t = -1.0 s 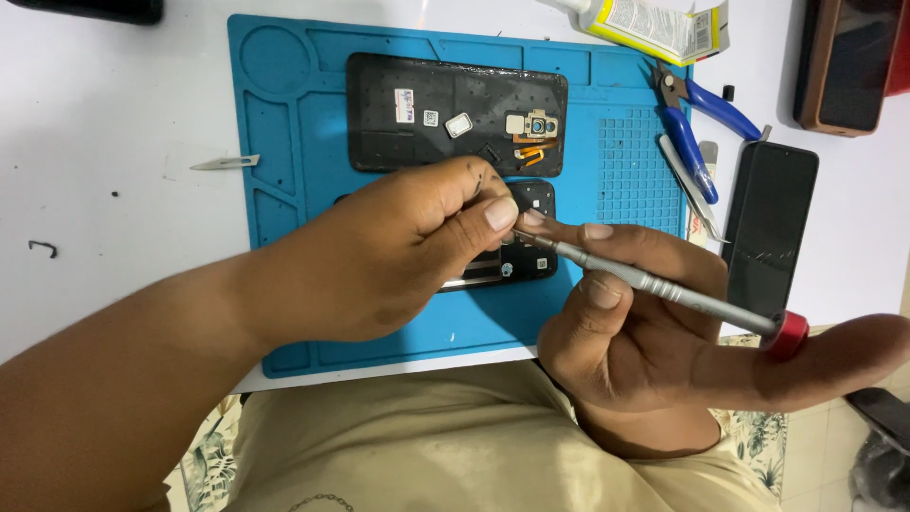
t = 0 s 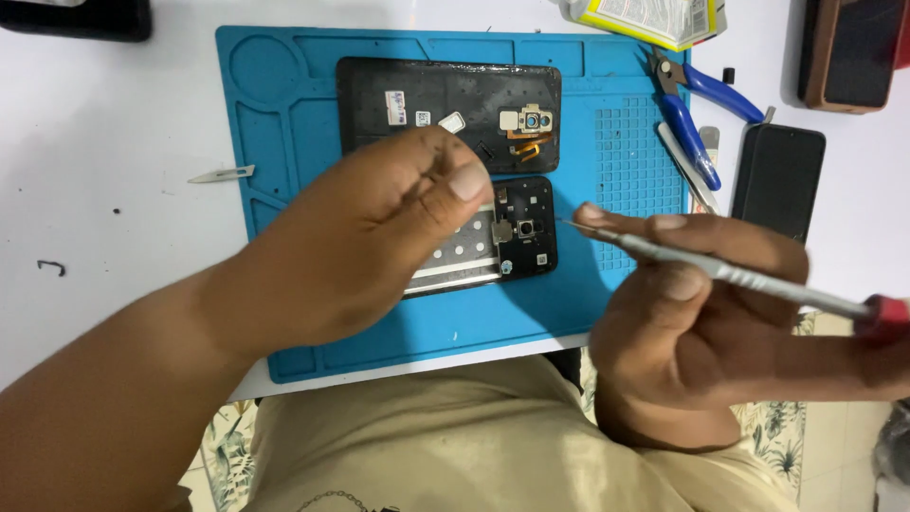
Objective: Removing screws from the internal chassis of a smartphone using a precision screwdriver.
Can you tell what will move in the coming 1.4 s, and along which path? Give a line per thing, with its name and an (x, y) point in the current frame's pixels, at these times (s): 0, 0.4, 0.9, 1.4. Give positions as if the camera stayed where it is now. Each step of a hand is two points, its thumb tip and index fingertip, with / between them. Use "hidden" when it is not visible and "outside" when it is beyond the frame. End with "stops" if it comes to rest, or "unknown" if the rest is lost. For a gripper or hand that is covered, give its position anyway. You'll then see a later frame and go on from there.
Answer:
silver precision screwdriver with red cap: (739, 276) (756, 243) (734, 256) (697, 238)
left hand: (476, 179)/(473, 218) (465, 172)/(454, 208) (370, 202)/(359, 184) (316, 325)/(309, 229)
right hand: (651, 248)/(643, 232) (733, 231)/(901, 256) (680, 238)/(853, 272) (663, 235)/(678, 236)

